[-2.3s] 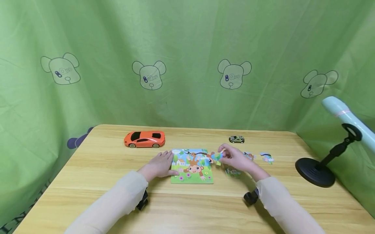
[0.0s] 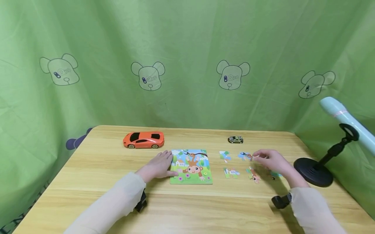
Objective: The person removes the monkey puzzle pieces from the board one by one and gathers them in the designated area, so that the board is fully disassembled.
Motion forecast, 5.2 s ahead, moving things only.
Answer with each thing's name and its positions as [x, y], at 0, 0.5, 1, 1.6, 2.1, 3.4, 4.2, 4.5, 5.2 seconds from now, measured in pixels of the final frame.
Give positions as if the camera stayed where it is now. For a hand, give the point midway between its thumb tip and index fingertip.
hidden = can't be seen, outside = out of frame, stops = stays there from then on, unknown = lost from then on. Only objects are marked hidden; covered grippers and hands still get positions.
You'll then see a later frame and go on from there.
corner puzzle piece with yellow and pink flowers: [180, 177] [180, 177] [180, 177] [180, 177] [180, 177] [202, 176] [236, 197] [240, 201] [239, 202]
right hand: [261, 156] [227, 160] [198, 168] [189, 171] [189, 171] [212, 167] [244, 188] [247, 192] [243, 186]

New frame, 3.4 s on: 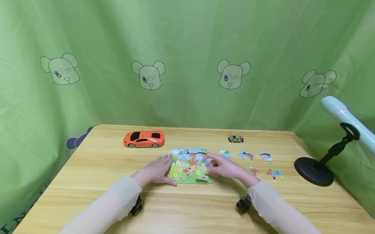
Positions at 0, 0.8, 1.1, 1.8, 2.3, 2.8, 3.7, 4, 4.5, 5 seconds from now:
corner puzzle piece with yellow and pink flowers: [202, 175] [237, 196] [240, 200] stops
right hand: [213, 167] [245, 188] [247, 191] [243, 185] [217, 171] [206, 171] [204, 174] [205, 173] [205, 169] [206, 169]

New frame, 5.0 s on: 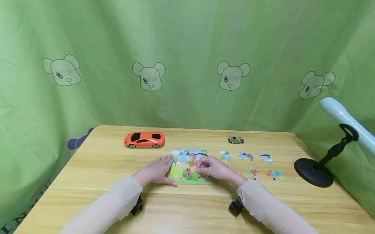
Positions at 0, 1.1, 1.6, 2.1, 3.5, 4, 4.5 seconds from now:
green edge puzzle piece with pink flower: [192, 174] [229, 174] [254, 188] [264, 201] hidden hidden hidden
right hand: [206, 170] [242, 167] [266, 181] [275, 192] [228, 166] [212, 170] [211, 171]

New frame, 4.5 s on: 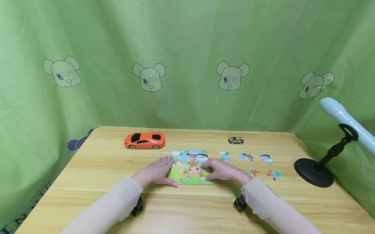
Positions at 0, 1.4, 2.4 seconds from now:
corner puzzle piece with green bush: [205, 177] [218, 168] hidden
right hand: [211, 172] [231, 163] unknown

